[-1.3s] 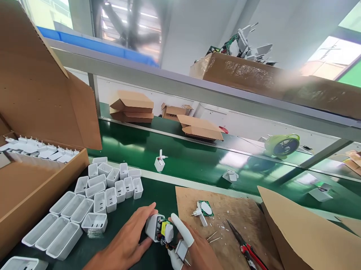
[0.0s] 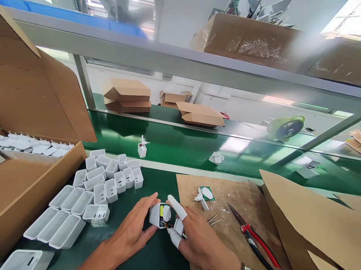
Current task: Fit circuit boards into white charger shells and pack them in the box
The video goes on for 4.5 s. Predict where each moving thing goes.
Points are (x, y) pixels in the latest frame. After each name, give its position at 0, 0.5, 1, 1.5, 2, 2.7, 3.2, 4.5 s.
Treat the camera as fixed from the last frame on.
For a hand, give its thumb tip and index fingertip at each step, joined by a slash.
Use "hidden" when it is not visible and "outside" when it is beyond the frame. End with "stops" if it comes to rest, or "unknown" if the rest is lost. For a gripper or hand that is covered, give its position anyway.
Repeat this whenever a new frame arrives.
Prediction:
white charger shell: (156, 214) (158, 211) (162, 213) (162, 211) (162, 203) (161, 210) (163, 215) (163, 194)
circuit board with white plug cap: (165, 214) (161, 214) (163, 209) (162, 206) (164, 200) (165, 203) (163, 214) (163, 193)
left hand: (152, 223)/(157, 195) (154, 216)/(161, 199) (162, 209)/(162, 204) (164, 206)/(164, 185) (142, 196)/(142, 182) (163, 222)/(157, 190) (165, 228)/(153, 196) (159, 200)/(157, 179)
right hand: (177, 229)/(164, 199) (169, 221)/(160, 208) (173, 225)/(160, 216) (174, 224)/(160, 216) (171, 211)/(160, 205) (166, 210)/(164, 195) (167, 210)/(157, 207) (211, 202)/(202, 183)

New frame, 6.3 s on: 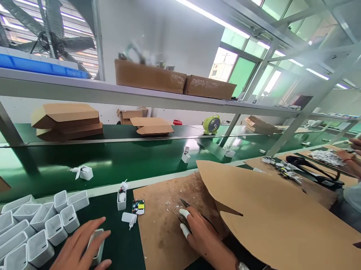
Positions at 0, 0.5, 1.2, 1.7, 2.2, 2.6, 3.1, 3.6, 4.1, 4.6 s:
white charger shell: hidden (95, 245) (95, 245) (98, 240) (99, 237) (101, 234) (102, 229) (97, 232) stops
circuit board with white plug cap: (138, 206) (138, 206) (138, 206) (133, 200) (114, 227) (103, 223) (90, 211) stops
red-handled pliers: (202, 221) (195, 224) (182, 218) (182, 216) stops
right hand: (188, 223)/(179, 218) (191, 222)/(183, 215) (182, 222)/(175, 209) (141, 204)/(141, 196) (144, 231)/(131, 218) (133, 226)/(119, 211) (127, 226)/(116, 205) (124, 231)/(109, 209) (126, 231)/(109, 209) (124, 230)/(106, 210)

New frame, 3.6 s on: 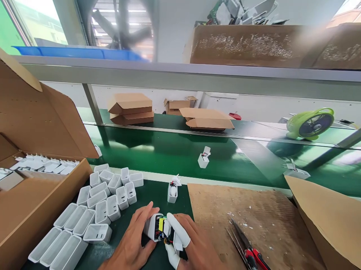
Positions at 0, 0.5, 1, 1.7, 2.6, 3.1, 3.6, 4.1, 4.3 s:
white charger shell: (151, 227) (151, 226) (151, 227) (155, 229) (164, 230) (168, 237) (165, 236) (161, 234) (162, 224)
circuit board with white plug cap: (162, 228) (162, 226) (162, 226) (162, 241) (164, 242) (170, 249) (165, 243) (153, 241) (154, 227)
left hand: (150, 232)/(152, 204) (151, 233)/(151, 203) (152, 233)/(152, 204) (155, 235)/(156, 209) (158, 238)/(162, 217) (146, 247)/(167, 231) (162, 213)/(154, 222) (158, 211)/(158, 219) (146, 210)/(151, 215)
right hand: (177, 242)/(166, 213) (179, 242)/(165, 212) (178, 240)/(163, 212) (183, 249)/(165, 223) (177, 247)/(165, 225) (175, 242)/(167, 235) (183, 250)/(166, 220) (178, 241)/(165, 230) (177, 236)/(163, 225)

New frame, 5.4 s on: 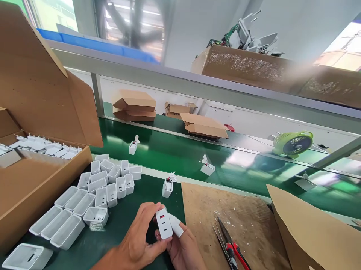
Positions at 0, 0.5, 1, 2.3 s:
white charger shell: (164, 224) (159, 213) (162, 188) (164, 185)
circuit board with white plug cap: (164, 223) (163, 209) (163, 186) (165, 182)
left hand: (163, 231)/(162, 206) (153, 220)/(158, 197) (161, 194)/(166, 174) (164, 191)/(167, 187)
right hand: (171, 220)/(163, 217) (172, 207)/(172, 194) (173, 195)/(176, 178) (176, 199)/(169, 188)

